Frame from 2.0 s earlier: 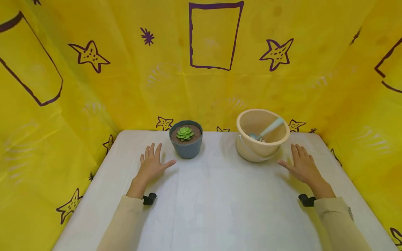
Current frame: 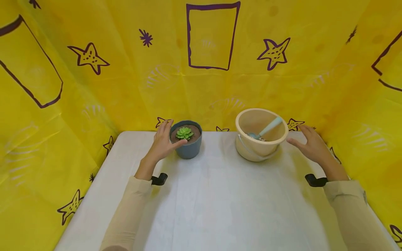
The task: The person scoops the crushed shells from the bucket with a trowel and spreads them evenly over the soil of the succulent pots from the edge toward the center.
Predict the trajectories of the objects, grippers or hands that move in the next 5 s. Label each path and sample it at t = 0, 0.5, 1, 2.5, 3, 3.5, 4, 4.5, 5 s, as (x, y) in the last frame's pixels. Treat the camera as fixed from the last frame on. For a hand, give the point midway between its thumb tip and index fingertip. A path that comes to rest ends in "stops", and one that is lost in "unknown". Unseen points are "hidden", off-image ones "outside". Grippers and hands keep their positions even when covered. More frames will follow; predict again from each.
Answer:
left hand: (177, 129) (187, 127) (197, 125) (229, 129) (232, 130) (238, 128) (241, 127) stops
right hand: (293, 131) (291, 125) (288, 122) (279, 120) (278, 119) (277, 119) (278, 119) (276, 118) (271, 114)

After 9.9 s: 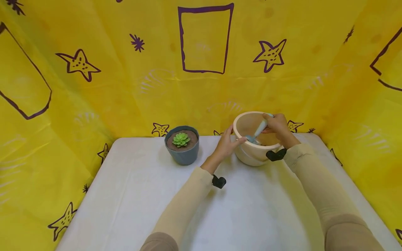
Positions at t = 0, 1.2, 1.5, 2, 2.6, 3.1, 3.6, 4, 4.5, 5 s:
light blue trowel: hidden (259, 132) (259, 131) (258, 130) (258, 130) (260, 128) (260, 127) (263, 125) (270, 124) (272, 125)
scoopful of crushed shells: hidden (247, 134) (247, 134) (247, 134) (247, 133) (247, 132) (245, 131) (248, 129) (254, 127) (257, 127)

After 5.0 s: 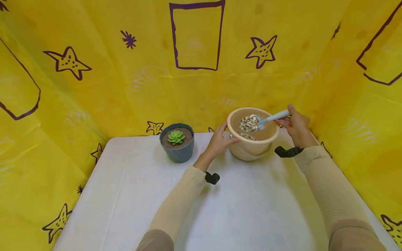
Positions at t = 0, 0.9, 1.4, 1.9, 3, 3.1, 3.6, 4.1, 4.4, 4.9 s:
light blue trowel: (265, 121) (264, 115) (254, 114) (241, 114) (223, 117) (222, 117) (214, 119) (208, 121) (206, 122) (201, 123)
scoopful of crushed shells: (250, 123) (247, 119) (237, 118) (225, 118) (207, 122) (206, 121) (198, 125) (194, 127) (192, 127) (188, 129)
left hand: (232, 129) (223, 129) (210, 126) (194, 122) (166, 131) (165, 133) (163, 139) (164, 139) (165, 139) (168, 140)
right hand: (288, 106) (287, 99) (277, 96) (262, 97) (242, 99) (240, 99) (230, 102) (224, 104) (221, 105) (216, 106)

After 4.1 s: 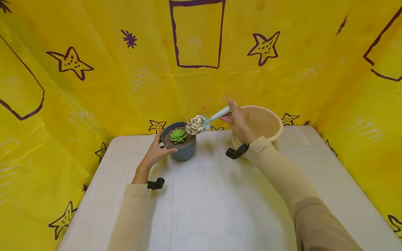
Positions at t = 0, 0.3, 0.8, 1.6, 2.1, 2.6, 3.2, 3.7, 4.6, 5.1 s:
light blue trowel: (210, 120) (208, 120) (203, 122) (200, 124) (199, 125) (200, 125) (199, 124) (196, 124) stops
scoopful of crushed shells: (195, 125) (193, 126) (189, 128) (187, 131) (186, 132) (186, 134) (185, 133) stops
right hand: (226, 103) (223, 104) (218, 104) (214, 105) (212, 105) (212, 105) (211, 105) (207, 105) (204, 104) (203, 105)

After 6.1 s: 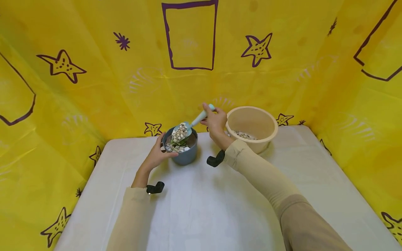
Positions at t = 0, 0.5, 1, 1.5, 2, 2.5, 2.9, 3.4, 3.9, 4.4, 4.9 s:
right hand: (202, 105) (200, 106) (205, 106) (207, 105) (209, 107) (205, 108) (203, 109) (202, 110) (208, 108) (212, 108) (211, 107)

